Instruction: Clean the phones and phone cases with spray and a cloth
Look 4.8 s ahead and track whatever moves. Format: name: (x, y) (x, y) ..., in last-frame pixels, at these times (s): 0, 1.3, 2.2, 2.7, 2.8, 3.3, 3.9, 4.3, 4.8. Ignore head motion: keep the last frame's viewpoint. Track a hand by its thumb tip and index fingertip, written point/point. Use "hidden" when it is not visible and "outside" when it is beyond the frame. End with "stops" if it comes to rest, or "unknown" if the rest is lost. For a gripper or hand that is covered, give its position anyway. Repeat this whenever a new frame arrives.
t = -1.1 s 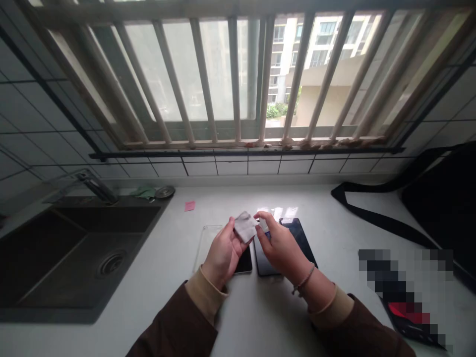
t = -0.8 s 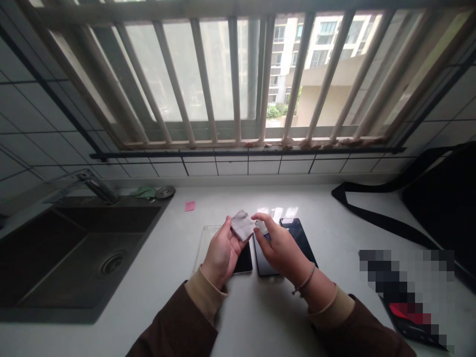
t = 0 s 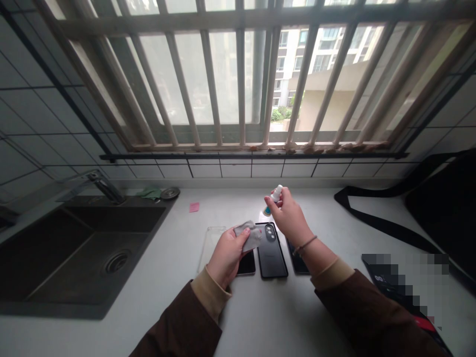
grey cleaning cloth: (251, 236) (257, 237) (266, 231) (268, 231) (268, 231) (278, 216) (246, 237) (236, 250) (246, 237)
small white spray bottle: (274, 199) (256, 206) stops
clear phone case: (210, 247) (210, 247) (215, 239) (246, 241) (245, 238) (259, 248) (250, 248) (237, 237) (250, 246)
left hand: (255, 228)/(256, 226) (250, 223)/(259, 222) (205, 223)/(204, 218) (243, 223)/(251, 224) (244, 224)/(250, 221) (247, 223)/(262, 222) (241, 221)/(255, 217) (222, 217)/(236, 214) (242, 222)/(253, 216)
right hand: (266, 199)/(271, 197) (262, 223)/(253, 230) (273, 219)/(269, 222) unknown

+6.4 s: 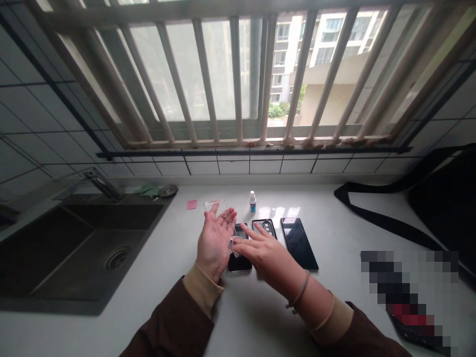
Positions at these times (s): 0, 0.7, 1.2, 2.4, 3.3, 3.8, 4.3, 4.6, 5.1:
grey cleaning cloth: (234, 245) (264, 226) (254, 226) (245, 248) (262, 223) (249, 233) (246, 240) (250, 240) (255, 233)
clear phone case: (222, 228) (244, 240) (256, 252) (235, 233) (249, 255) (235, 240) (220, 232) stops
left hand: (207, 210)/(219, 201) (236, 216)/(246, 210) (247, 222)/(261, 219) (223, 212)/(235, 212) (247, 226)/(256, 237) (226, 218)/(232, 219) (208, 211)/(212, 206) (217, 217)/(211, 207) (216, 212)/(218, 204)
right hand: (250, 251)/(232, 251) (268, 222)/(261, 220) (262, 228)/(253, 219) (249, 246)/(244, 250) (267, 221)/(261, 220) (256, 237)/(244, 232) (248, 233)/(243, 234) (248, 235)/(243, 233) (257, 228)/(252, 225)

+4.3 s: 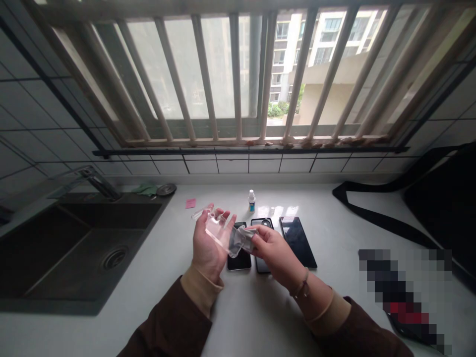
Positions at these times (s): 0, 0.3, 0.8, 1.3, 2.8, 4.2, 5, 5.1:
grey cleaning cloth: (245, 239) (249, 239) (254, 232) (263, 227) (260, 219) (265, 228) (267, 227) (270, 224)
clear phone case: (219, 231) (219, 230) (217, 232) (235, 248) (235, 248) (239, 253) (239, 250) (241, 250)
left hand: (207, 210)/(210, 205) (216, 215)/(209, 206) (215, 210)/(217, 202) (238, 224)/(255, 218) (239, 229)/(254, 216) (244, 232)/(262, 220) (238, 217)/(257, 219) (236, 214)/(259, 221)
right hand: (247, 232)/(242, 232) (247, 233)/(242, 232) (256, 226)/(251, 223) (264, 221)/(259, 218) (266, 217)/(267, 214) (267, 218)/(263, 220) (271, 212)/(263, 215) (276, 209)/(267, 214)

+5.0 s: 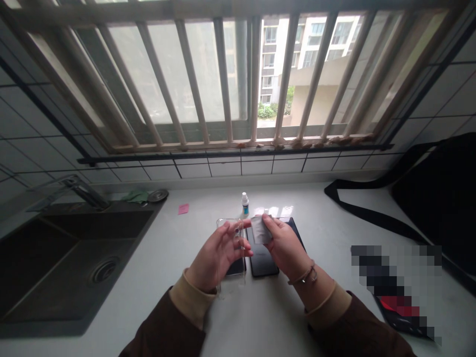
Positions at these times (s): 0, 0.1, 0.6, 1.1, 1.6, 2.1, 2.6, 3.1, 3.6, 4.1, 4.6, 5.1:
grey cleaning cloth: (260, 230) (263, 227) (232, 249) (232, 262) (250, 235) (246, 246) (232, 243) (233, 259) (249, 247) (251, 232) (248, 231) (234, 244)
clear phone case: (231, 256) (234, 255) (237, 254) (220, 243) (230, 243) (213, 237) (219, 240) (215, 240) (232, 247) (242, 290) (233, 267) (215, 239)
left hand: (230, 222)/(250, 223) (228, 218)/(252, 224) (220, 220)/(240, 221) (195, 219)/(219, 216) (205, 216)/(227, 213) (183, 221)/(210, 212) (190, 219)/(216, 211) (191, 217)/(213, 212) (231, 221)/(232, 214) (258, 251)/(260, 267) (239, 226)/(240, 235) (204, 218)/(203, 221)
right hand: (263, 215)/(256, 218) (268, 212)/(260, 217) (236, 255)/(224, 242) (236, 254)/(227, 260) (253, 223)/(246, 222) (245, 233)/(238, 237) (240, 251)/(226, 249) (236, 251)/(227, 257) (247, 231)/(240, 233) (257, 222)/(248, 224) (256, 225)/(245, 220) (237, 246)/(228, 238)

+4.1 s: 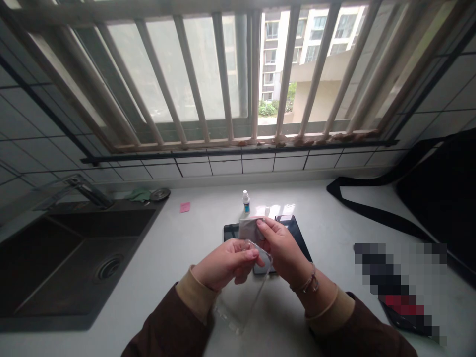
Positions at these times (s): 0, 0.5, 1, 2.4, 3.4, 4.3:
grey cleaning cloth: (251, 230) (249, 229) (234, 241) (234, 250) (244, 227) (222, 245)
clear phone case: (242, 288) (234, 265) (216, 237) (201, 229) (240, 263) (224, 231)
left hand: (258, 249)/(261, 264) (240, 224)/(241, 233) (205, 216)/(204, 219) (213, 218)/(197, 217) (254, 235)/(254, 246) (221, 217)/(226, 225)
right hand: (257, 220)/(249, 222) (257, 223)/(246, 218) (237, 244)/(229, 236) (236, 244)/(229, 244) (255, 233)/(242, 223) (240, 257)/(220, 253)

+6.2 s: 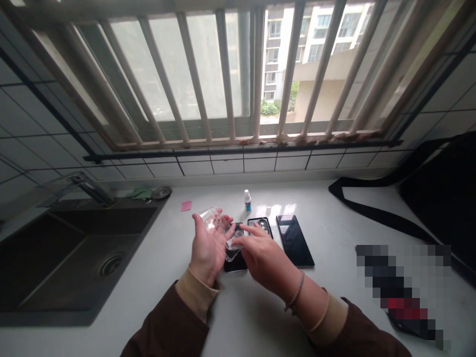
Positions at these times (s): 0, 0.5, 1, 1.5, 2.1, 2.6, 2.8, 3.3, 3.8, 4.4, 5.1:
grey cleaning cloth: (236, 239) (232, 253) (256, 230) (255, 231) (254, 231) (253, 232) (254, 231) (263, 226) (263, 227) (260, 229) (264, 226)
clear phone case: (221, 233) (220, 233) (219, 240) (200, 248) (201, 249) (205, 248) stops
left hand: (194, 215)/(220, 210) (193, 215)/(218, 211) (213, 216)/(218, 218) (200, 224)/(199, 227) (199, 226)/(198, 225) (203, 226)/(203, 224) (206, 223)/(202, 219) (237, 252)/(229, 246) (205, 271)/(209, 279) (231, 259)/(227, 257) (245, 244)/(232, 230)
right hand: (245, 249)/(231, 249) (240, 257)/(227, 256) (262, 225)/(254, 222) (261, 226)/(253, 224) (260, 227)/(252, 225) (259, 228)/(251, 225) (261, 226)/(253, 224) (270, 221)/(263, 217) (270, 221)/(263, 218) (268, 223)/(260, 220) (272, 220)/(264, 217)

